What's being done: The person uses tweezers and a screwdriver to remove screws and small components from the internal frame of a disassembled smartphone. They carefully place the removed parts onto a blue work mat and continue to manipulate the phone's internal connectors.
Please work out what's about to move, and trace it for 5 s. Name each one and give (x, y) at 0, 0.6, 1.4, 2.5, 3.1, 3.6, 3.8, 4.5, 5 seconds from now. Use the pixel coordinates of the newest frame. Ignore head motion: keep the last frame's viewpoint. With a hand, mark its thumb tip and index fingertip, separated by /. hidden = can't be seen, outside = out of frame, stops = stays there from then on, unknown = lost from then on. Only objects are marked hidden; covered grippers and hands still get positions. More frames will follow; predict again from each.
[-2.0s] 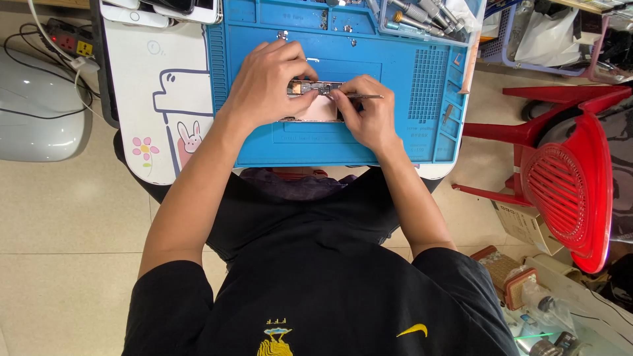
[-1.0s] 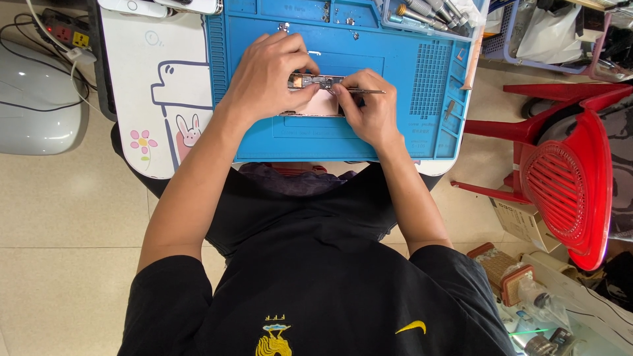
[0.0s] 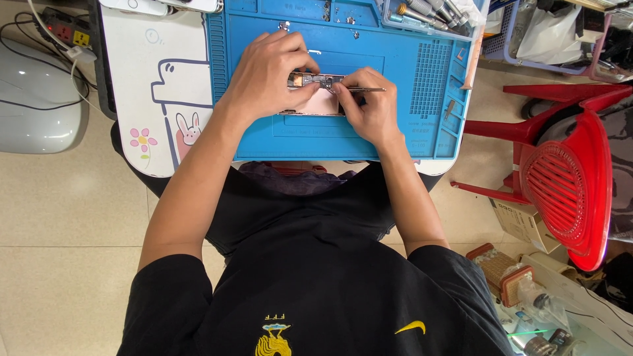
left hand: (318, 85)/(313, 72) (323, 80)/(315, 70) (322, 78)/(316, 71) stops

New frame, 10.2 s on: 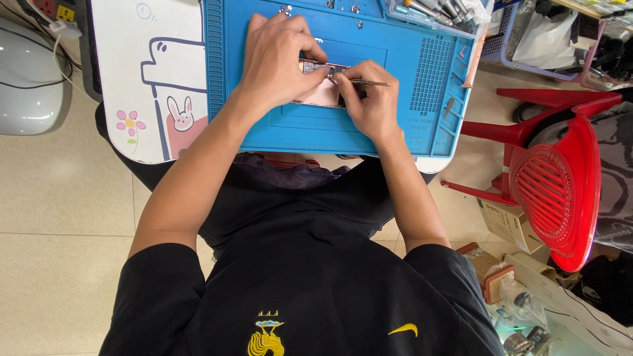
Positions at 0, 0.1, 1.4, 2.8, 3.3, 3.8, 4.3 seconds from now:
metal tweezers: (365, 82) (365, 82) (379, 81) (392, 63) (389, 60) (393, 69) (396, 69)
opened smartphone frame: (315, 85) (314, 85) (315, 84) (328, 87) stops
left hand: (330, 66)/(325, 62) (328, 65)/(325, 62) (329, 66)/(325, 62) (332, 73)/(327, 64) (333, 75)/(327, 65) (338, 79)/(333, 63) (340, 75)/(334, 65)
right hand: (340, 73)/(343, 84) (340, 73)/(343, 85) (352, 70)/(355, 81) (364, 58)/(364, 59) (366, 52)/(364, 54) (377, 59)/(363, 64) (371, 62)/(366, 66)

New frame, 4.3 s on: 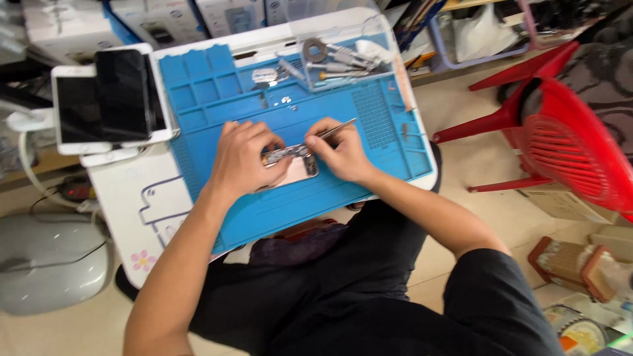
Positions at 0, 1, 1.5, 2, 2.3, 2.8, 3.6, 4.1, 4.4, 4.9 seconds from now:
metal tweezers: (331, 132) (327, 142) (320, 129) (304, 127) stops
opened smartphone frame: (284, 169) (272, 169) (268, 163) stops
left hand: (289, 157)/(280, 152) (273, 155)/(271, 151) (266, 152)/(267, 150) (261, 158)/(266, 145) (264, 156)/(265, 150) stops
right hand: (307, 136)/(306, 141) (300, 151)/(300, 147) (299, 141)/(302, 140) (286, 135)/(287, 140) stops

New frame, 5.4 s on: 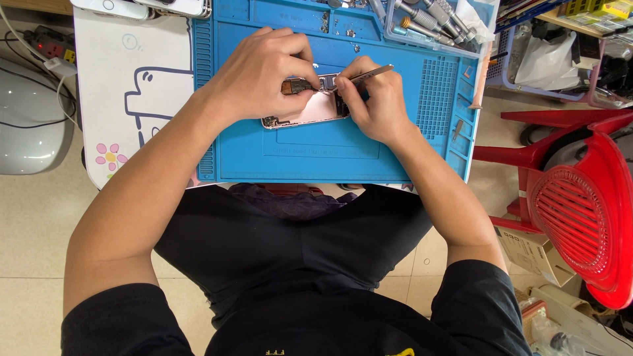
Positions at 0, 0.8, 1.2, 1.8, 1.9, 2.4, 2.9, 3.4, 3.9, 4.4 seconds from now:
left hand: (309, 88)/(316, 87) (321, 79)/(318, 78) (322, 79)/(319, 77) (320, 81)/(318, 78) (320, 80)/(318, 78) (317, 82)/(319, 76) (319, 79)/(319, 78) (318, 81)/(319, 79) (321, 80)/(320, 78) (316, 86)/(320, 78)

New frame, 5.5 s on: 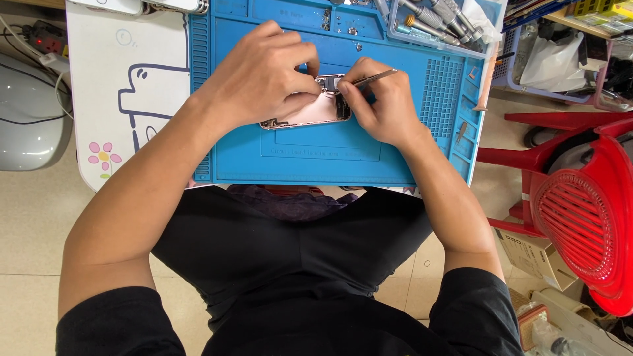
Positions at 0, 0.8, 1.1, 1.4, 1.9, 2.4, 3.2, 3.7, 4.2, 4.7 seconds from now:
left hand: (317, 80)/(298, 97) (317, 81)/(299, 96) (318, 83)/(301, 98) (320, 87)/(302, 95) (317, 81)/(293, 96) (310, 76)/(284, 97) (318, 85)/(305, 91) stops

